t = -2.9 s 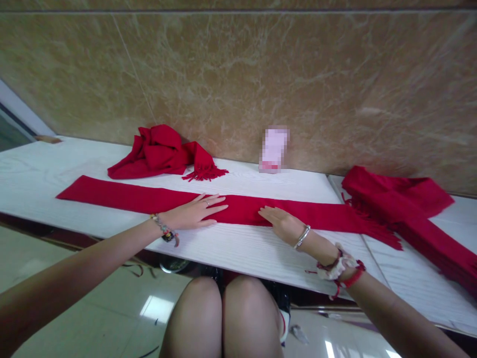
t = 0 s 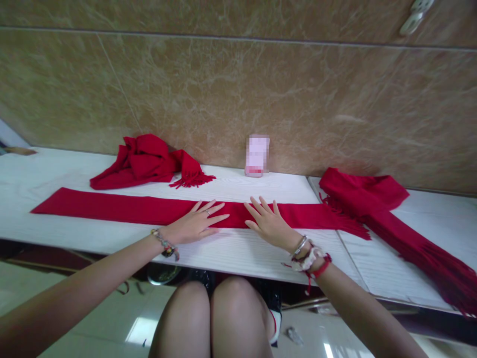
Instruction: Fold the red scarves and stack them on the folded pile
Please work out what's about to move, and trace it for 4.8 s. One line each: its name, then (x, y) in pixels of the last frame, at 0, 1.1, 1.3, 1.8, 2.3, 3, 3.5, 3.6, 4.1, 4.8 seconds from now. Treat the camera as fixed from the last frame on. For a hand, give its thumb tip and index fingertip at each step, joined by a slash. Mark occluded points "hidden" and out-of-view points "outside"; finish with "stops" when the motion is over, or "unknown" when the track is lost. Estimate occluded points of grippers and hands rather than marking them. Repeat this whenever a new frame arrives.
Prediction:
left hand: (220, 231)/(230, 217) (244, 225)/(252, 213) (248, 225)/(253, 213) (283, 229)/(287, 219) (282, 225)/(287, 221) (284, 223)/(282, 224) (285, 219)/(283, 221) (284, 221)/(283, 222) (282, 228)/(280, 231) (278, 220)/(279, 223)
right hand: (246, 224)/(244, 207) (285, 220)/(280, 208) (286, 221)/(279, 213) (297, 227)/(288, 222) (302, 224)/(295, 224) (304, 223)/(297, 226) (305, 217)/(299, 218) (305, 217)/(299, 218) (303, 225)/(302, 230) (302, 221)/(296, 223)

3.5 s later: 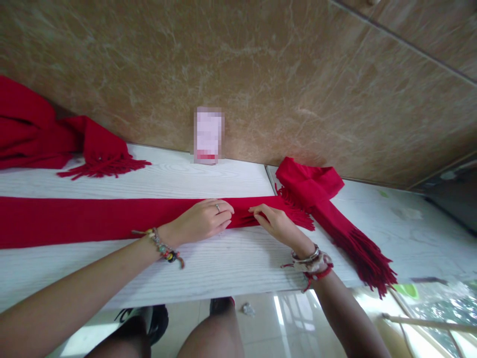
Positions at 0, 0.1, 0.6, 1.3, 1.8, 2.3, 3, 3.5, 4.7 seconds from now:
long red scarf folded into a strip: (128, 219) (128, 219) (125, 220) (122, 220) (124, 218) (126, 220) (122, 215) (124, 217) (115, 207)
left hand: (232, 220)/(232, 221) (231, 221)/(231, 221) (229, 230)/(228, 232) (225, 219)/(228, 222) (227, 236)/(238, 227) (221, 243)/(235, 225) (189, 237)/(203, 215) (13, 239)/(45, 211) outside
right hand: (255, 215)/(249, 215) (255, 215)/(249, 215) (253, 223)/(251, 229) (251, 219)/(247, 221) (260, 223)/(252, 225) (271, 209)/(270, 198) (223, 214)/(219, 197) (209, 213)/(203, 196) (84, 221)/(60, 226)

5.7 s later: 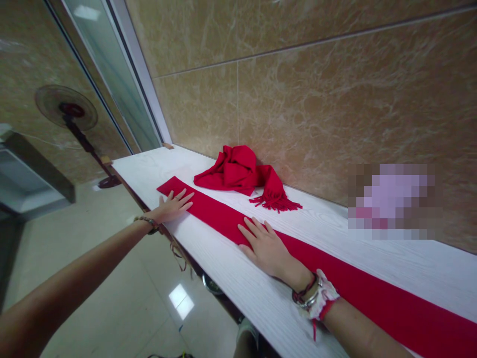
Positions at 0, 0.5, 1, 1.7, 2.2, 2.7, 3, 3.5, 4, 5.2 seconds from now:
left hand: (188, 203)/(192, 195) (221, 212)/(228, 203) (178, 184)/(177, 179) (178, 190)/(174, 185) unknown

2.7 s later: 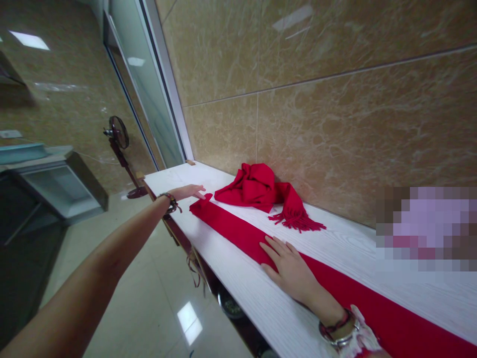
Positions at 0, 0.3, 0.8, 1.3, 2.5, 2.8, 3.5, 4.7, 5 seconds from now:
long red scarf folded into a strip: (307, 266) (307, 266) (308, 266) (307, 268) (307, 274) (319, 280) (342, 297) (352, 308) (416, 337)
left hand: (204, 187)/(207, 193) (202, 197)/(206, 194) (182, 192)/(188, 187) (201, 214)/(205, 209) (382, 347)/(380, 307) outside/(441, 345) outside (295, 221)/(288, 217) (309, 193)/(304, 193)
right hand: (263, 264)/(259, 245) (263, 264)/(259, 245) (263, 264)/(259, 245) (262, 264)/(258, 245) outside outside outside (333, 272)/(320, 259) (427, 305)/(414, 302)

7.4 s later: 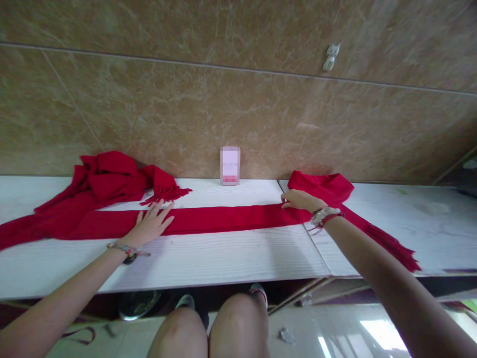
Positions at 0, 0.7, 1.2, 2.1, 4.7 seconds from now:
long red scarf folded into a strip: (190, 220) (181, 218) (181, 218) (177, 218) (178, 227)
left hand: (170, 217)/(172, 204) (230, 234)/(233, 212) (230, 236)/(234, 215) (223, 231)/(224, 213) unknown
right hand: (281, 206)/(282, 206) (244, 220)/(237, 208) (240, 228)/(236, 209) (242, 241)/(229, 230) (184, 238)/(174, 231)

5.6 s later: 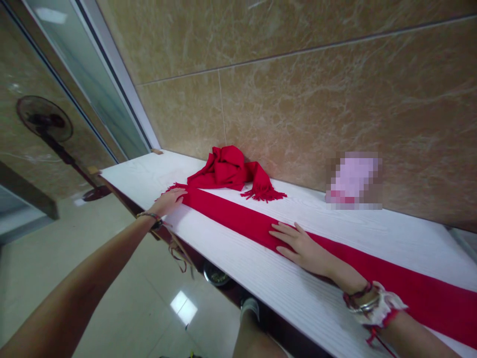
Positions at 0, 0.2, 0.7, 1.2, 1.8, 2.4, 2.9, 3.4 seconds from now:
left hand: (182, 198)/(188, 194) (177, 198)/(183, 199) (179, 198)/(182, 200) (174, 195)/(179, 198) (182, 196)/(190, 195) (199, 206)/(204, 197) (255, 224)/(263, 215) (219, 209)/(231, 210)
right hand: (275, 247)/(264, 234) (247, 232)/(240, 226) (226, 219)/(223, 220) (219, 217)/(216, 217) (224, 228)/(219, 219) (261, 236)/(254, 222) (295, 248)/(291, 231) (388, 272)/(373, 253)

